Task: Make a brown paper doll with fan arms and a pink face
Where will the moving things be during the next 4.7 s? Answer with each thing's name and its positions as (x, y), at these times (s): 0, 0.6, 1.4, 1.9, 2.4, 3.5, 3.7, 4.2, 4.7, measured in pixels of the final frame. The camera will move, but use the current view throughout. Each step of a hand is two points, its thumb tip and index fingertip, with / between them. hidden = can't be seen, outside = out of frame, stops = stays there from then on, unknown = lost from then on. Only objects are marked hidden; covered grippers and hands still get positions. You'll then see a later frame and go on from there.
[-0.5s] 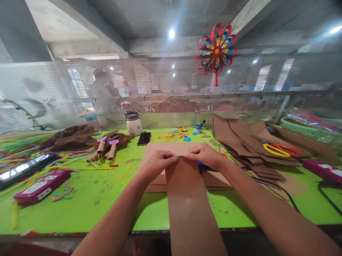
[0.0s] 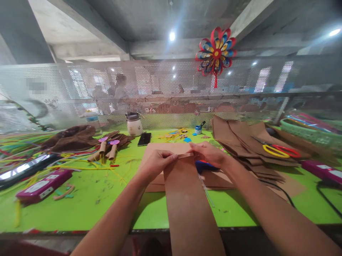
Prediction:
long brown paper strip: (190, 208) (190, 210) (194, 210) (193, 209) (191, 210) (189, 202) (185, 190) (180, 178) (182, 181)
left hand: (177, 157)/(175, 165) (177, 157)/(173, 167) (178, 158)/(171, 168) (177, 159)/(171, 168) (179, 160)/(176, 168) (174, 159)/(170, 166) (171, 156)/(165, 165) (168, 154)/(163, 162) (166, 151)/(163, 158)
right hand: (190, 146)/(187, 158) (187, 155)/(196, 164) (183, 159)/(187, 165) (185, 157)/(189, 163) (182, 160)/(185, 164) (183, 155)/(187, 159) (184, 152)/(188, 158) (184, 150)/(187, 155) (187, 146)/(189, 152)

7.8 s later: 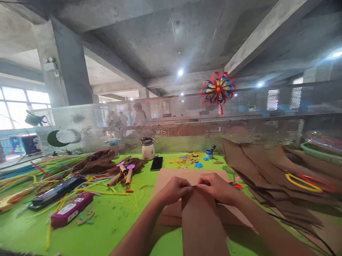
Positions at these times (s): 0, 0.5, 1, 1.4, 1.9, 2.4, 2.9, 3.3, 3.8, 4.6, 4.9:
long brown paper strip: (202, 225) (206, 233) (210, 245) outside (207, 248) (207, 245) (210, 255) outside (210, 254) (208, 246) (209, 247)
left hand: (192, 191)/(192, 196) (193, 194)/(192, 199) (192, 193)/(191, 197) (190, 191)/(186, 200) (189, 188)/(187, 196) (194, 188)/(190, 185) (194, 185)/(194, 197) (198, 193)/(195, 204) (197, 193)/(196, 201) (199, 192)/(199, 198) (198, 191)/(198, 199)
right hand: (198, 187)/(200, 192) (200, 190)/(205, 194) (204, 191)/(206, 194) (202, 191)/(205, 192) (203, 187)/(208, 191) (203, 189)/(201, 185) (204, 193)/(201, 192) (202, 193)/(200, 193) (202, 193)/(202, 195) (202, 193)/(204, 193) (202, 193)/(201, 194)

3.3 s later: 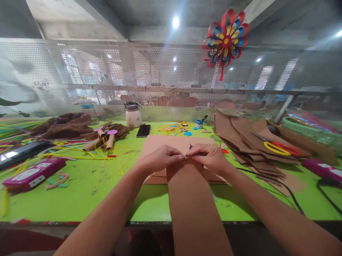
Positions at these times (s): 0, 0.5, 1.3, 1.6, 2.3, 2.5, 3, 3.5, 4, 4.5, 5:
long brown paper strip: (194, 210) (193, 207) (192, 202) (192, 202) (193, 203) (193, 203) (199, 205) (202, 209) (203, 212) (203, 212) (206, 206)
left hand: (186, 158)/(181, 167) (184, 157)/(182, 164) (187, 156)/(186, 162) (186, 156)/(185, 162) (186, 157)/(181, 166) (184, 156)/(179, 164) (183, 157)/(177, 165) (187, 163)/(180, 171) (184, 166)/(178, 171) (183, 163)/(176, 168) (180, 158)/(181, 163)
right hand: (190, 158)/(187, 157) (190, 158)/(189, 159) (190, 157)/(192, 157) (191, 157)/(189, 159) (191, 153)/(188, 161) (190, 153)/(189, 159) (192, 153)/(195, 161) (193, 159)/(197, 166) (193, 160)/(197, 166) (196, 157)/(200, 163) (203, 149)/(193, 146)

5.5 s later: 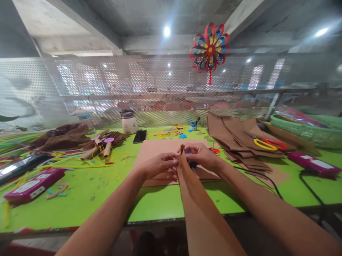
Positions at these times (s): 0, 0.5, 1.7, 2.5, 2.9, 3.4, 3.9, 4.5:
long brown paper strip: (203, 210) (196, 213) (177, 217) (180, 217) (178, 218) (179, 215) (178, 213) (178, 204)
left hand: (179, 162)/(183, 162) (169, 149)/(174, 154) (176, 158)/(175, 167) (175, 160)/(179, 166) (177, 166)/(178, 170) (174, 162)/(176, 165) (175, 161)/(176, 164) (172, 159)/(179, 158)
right hand: (185, 158)/(182, 155) (189, 152)/(186, 151) (185, 164)/(176, 165) (182, 163)/(177, 167) (180, 165)/(177, 169) (184, 161)/(177, 161) (181, 158)/(180, 162) (181, 159)/(181, 160)

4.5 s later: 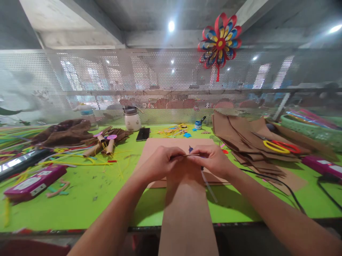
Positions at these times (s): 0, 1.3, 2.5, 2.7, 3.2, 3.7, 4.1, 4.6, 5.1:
long brown paper strip: (186, 209) (188, 210) (194, 213) (192, 213) (189, 213) (186, 212) (187, 211) (188, 211) (186, 209)
left hand: (180, 159)/(187, 159) (184, 158)/(185, 162) (179, 164)/(179, 167) (179, 162)/(182, 164) (176, 160)/(187, 153) (187, 159)/(185, 153) (185, 160)/(184, 155) (185, 159)/(183, 157) (183, 155)/(183, 158)

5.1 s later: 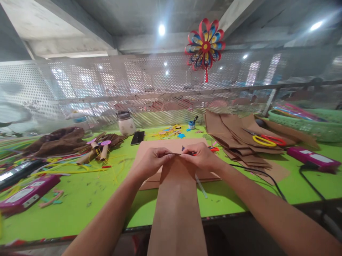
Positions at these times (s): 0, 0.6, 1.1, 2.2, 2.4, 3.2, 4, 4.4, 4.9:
long brown paper strip: (177, 208) (177, 209) (177, 210) (180, 210) (182, 209) (188, 207) (183, 248) outside outside
left hand: (174, 156)/(175, 159) (176, 156)/(175, 159) (174, 156)/(176, 161) (168, 152)/(166, 158) (168, 153)/(167, 158) (179, 162)/(184, 160) (167, 151)/(168, 153) (162, 174)/(164, 173) (160, 174)/(162, 176)
right hand: (182, 157)/(181, 160) (180, 159)/(180, 162) (182, 158)/(182, 162) (184, 152)/(188, 156) (185, 151)/(189, 155) (183, 160)/(181, 157) (173, 156)/(175, 158) (172, 173)/(169, 175) (172, 172)/(171, 174)

